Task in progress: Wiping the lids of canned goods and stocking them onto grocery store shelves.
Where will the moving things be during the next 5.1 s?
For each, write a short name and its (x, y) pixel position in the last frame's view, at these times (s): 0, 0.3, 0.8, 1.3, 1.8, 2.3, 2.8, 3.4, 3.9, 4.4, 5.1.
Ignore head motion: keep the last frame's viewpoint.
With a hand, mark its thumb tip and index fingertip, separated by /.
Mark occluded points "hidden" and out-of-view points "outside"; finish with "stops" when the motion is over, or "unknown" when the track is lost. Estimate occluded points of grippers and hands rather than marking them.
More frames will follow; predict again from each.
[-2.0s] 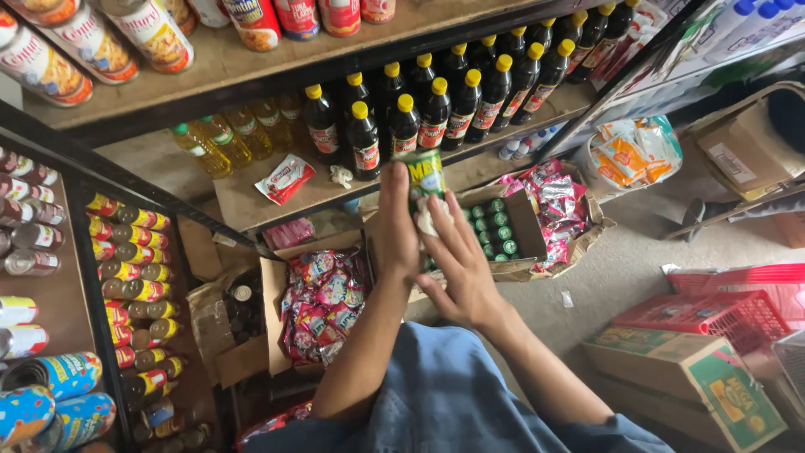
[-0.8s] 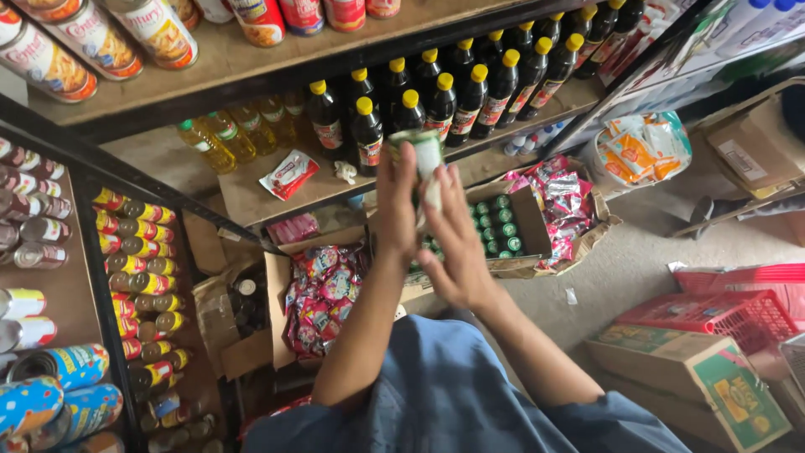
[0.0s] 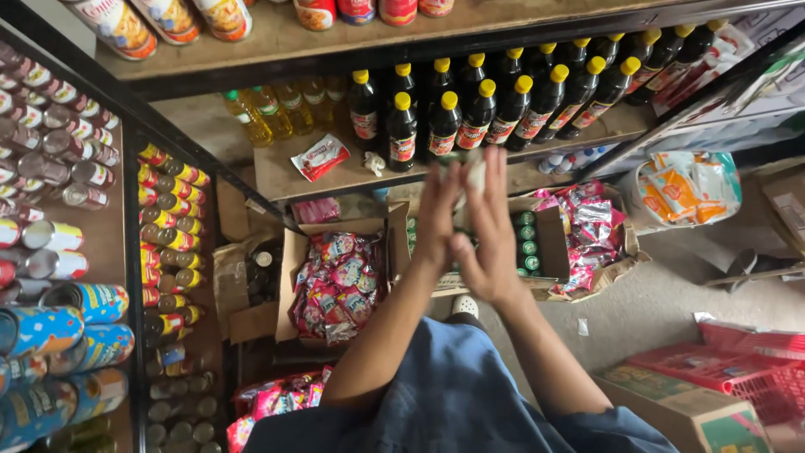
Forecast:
green Mega sardine can: (458, 180) (490, 185) (571, 187) (614, 159) (577, 154) (592, 175) (597, 166) (569, 153) (565, 159) (565, 162) (545, 152)
crumpled white wiping tissue: (475, 176) (508, 151) (588, 151) (616, 173) (594, 184) (637, 147) (669, 150) (608, 159) (598, 159) (594, 143) (569, 169)
left hand: (455, 165)/(451, 156) (481, 154)/(487, 144) (576, 153)/(562, 140) (606, 150)/(617, 150) (547, 145)/(570, 148) (573, 160)/(564, 152) (638, 193)/(595, 135) (587, 158)/(581, 123) (584, 167)/(578, 131) (578, 175)/(576, 132) (560, 162)/(546, 124)
right hand: (454, 241)/(463, 173) (495, 210)/(497, 151) (580, 210)/(575, 154) (607, 233)/(606, 172) (595, 236)/(585, 185) (626, 204)/(628, 143) (675, 148)/(666, 141) (621, 155)/(620, 155) (604, 154)/(599, 150) (602, 136)/(602, 134) (571, 167)/(573, 165)

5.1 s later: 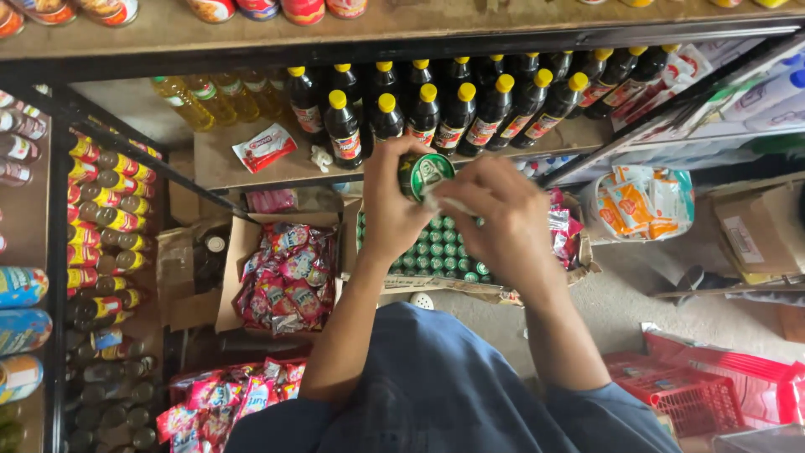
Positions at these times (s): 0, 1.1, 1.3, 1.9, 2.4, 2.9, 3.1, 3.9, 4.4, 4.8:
green Mega sardine can: (426, 176) (435, 177) (439, 186) (432, 181) (430, 185) (429, 185) (422, 174) (428, 179) (419, 175) (422, 170)
crumpled white wiping tissue: (438, 199) (452, 183) (457, 183) (446, 182) (448, 175) (425, 165) (429, 193) (427, 199) (461, 170) (452, 156)
left hand: (446, 187)/(423, 148) (453, 190)/(438, 151) (455, 194)/(449, 158) (454, 199)/(438, 155) (446, 193)/(436, 156) (445, 179)/(437, 157) (430, 169)/(423, 146) (448, 193)/(433, 153) (385, 139)/(419, 152) (399, 146)/(426, 152)
right hand: (441, 197)/(439, 195) (460, 170)/(456, 180) (460, 169)/(454, 175) (453, 177)/(448, 183) (456, 167)/(455, 175) (437, 168)/(431, 171) (436, 190)/(433, 193) (443, 198)/(436, 202) (475, 171)/(465, 162) (457, 167)/(442, 168)

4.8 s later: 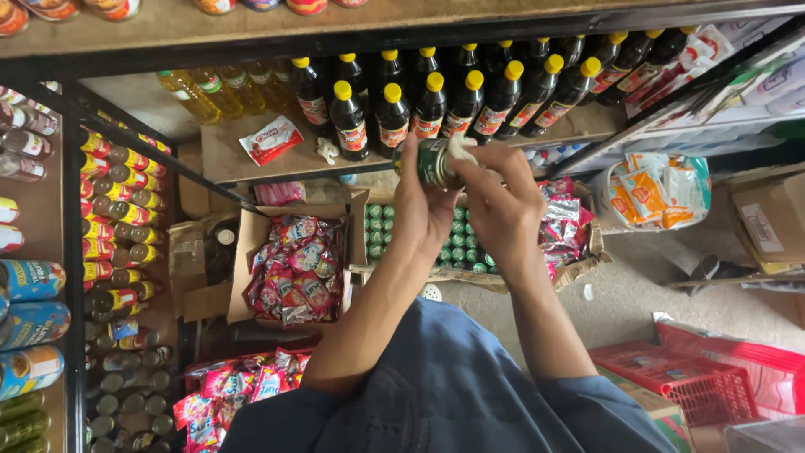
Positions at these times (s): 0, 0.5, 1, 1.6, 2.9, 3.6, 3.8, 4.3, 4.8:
green Mega sardine can: (430, 164) (436, 154) (440, 158) (437, 163) (433, 163) (435, 159) (434, 153) (414, 33) outside
crumpled white wiping tissue: (462, 150) (441, 172) (442, 169) (432, 172) (437, 179) (449, 155) (447, 166) (502, 51) outside
left hand: (407, 140)/(434, 145) (409, 129)/(438, 136) (420, 129)/(444, 140) (414, 139)/(450, 152) (413, 133)/(436, 146) (417, 130)/(443, 142) (414, 125)/(438, 137) (424, 3)/outside outside
right hand: (467, 161)/(451, 162) (456, 180)/(438, 185) (453, 177)/(436, 181) (440, 185)/(424, 189) (451, 188)/(436, 194) (456, 172)/(443, 179) (458, 172)/(446, 178) (507, 54)/(509, 55) (481, 0)/outside

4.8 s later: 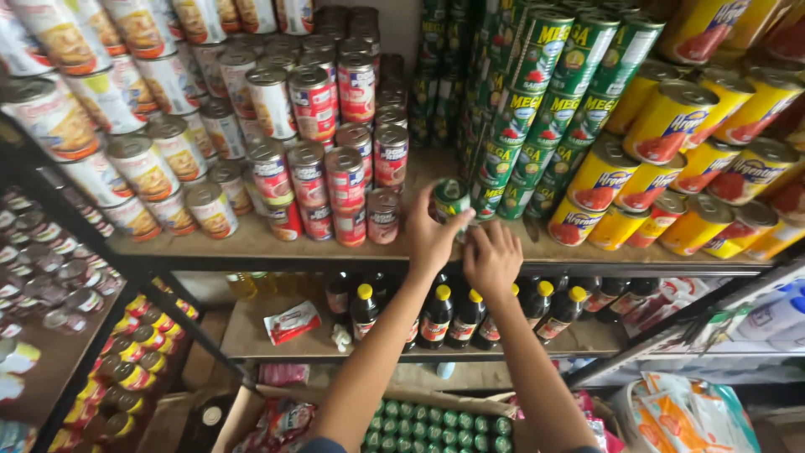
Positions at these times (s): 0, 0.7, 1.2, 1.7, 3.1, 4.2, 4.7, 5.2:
green Mega sardine can: (449, 201) (451, 48) (449, 18) (450, 12) hidden hidden hidden hidden
crumpled white wiping tissue: (479, 230) (456, 222) (453, 211) (455, 207) (493, 338) outside outside outside
left hand: (473, 210)/(438, 179) (464, 55)/(440, 35) (459, 32)/(439, 9) (456, 21)/outside (465, 340)/(465, 327) outside outside outside/(545, 446)
right hand: (470, 243)/(471, 237) (464, 228)/(457, 220) (462, 215)/(453, 209) (464, 214)/(450, 201) (489, 336)/(489, 327) outside outside outside

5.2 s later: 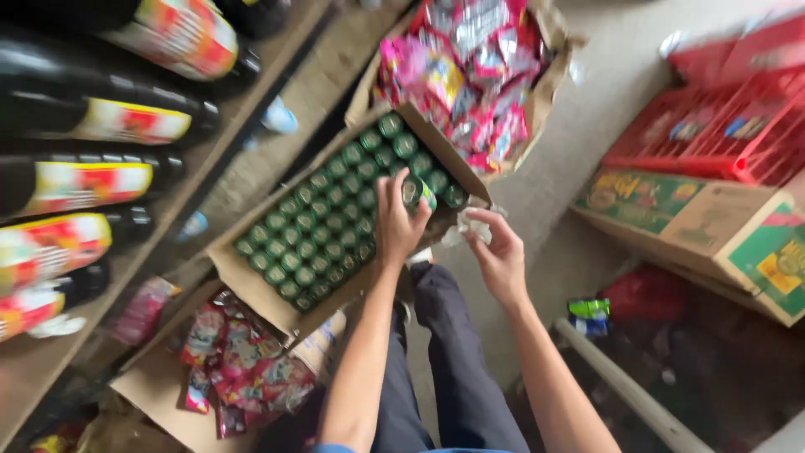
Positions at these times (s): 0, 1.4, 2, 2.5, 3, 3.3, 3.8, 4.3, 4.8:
green Mega sardine can: (418, 194) outside outside outside outside outside outside hidden outside
crumpled white wiping tissue: (473, 226) hidden hidden hidden hidden hidden hidden hidden outside
left hand: (425, 202)/(408, 170) outside outside outside unknown

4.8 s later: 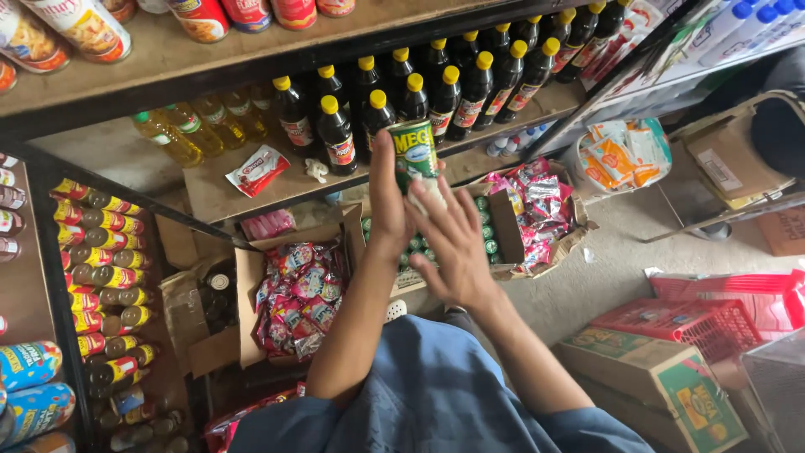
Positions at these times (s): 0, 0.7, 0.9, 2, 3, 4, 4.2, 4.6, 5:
green Mega sardine can: (414, 154) (442, 158) (436, 145) (418, 149) (420, 167) (516, 210) (494, 167) (433, 157) (404, 154)
crumpled white wiping tissue: (428, 196) (465, 121) (448, 164) (429, 179) (425, 185) (551, 173) (503, 201) (446, 194) (415, 182)
left hand: (382, 137)/(411, 131) (442, 145)/(452, 117) (427, 136)/(432, 119) (401, 141)/(400, 128) (403, 151)/(411, 137) (528, 187)/(543, 176) (471, 139)/(475, 135) (402, 138)/(424, 131) (389, 141)/(403, 121)
right hand: (406, 265)/(402, 204) (432, 205)/(439, 129) (426, 236)/(423, 173) (409, 250)/(404, 187) (407, 245)/(407, 193) (509, 229)/(526, 173) (465, 258)/(476, 203) (419, 259)/(421, 196) (394, 258)/(389, 194)

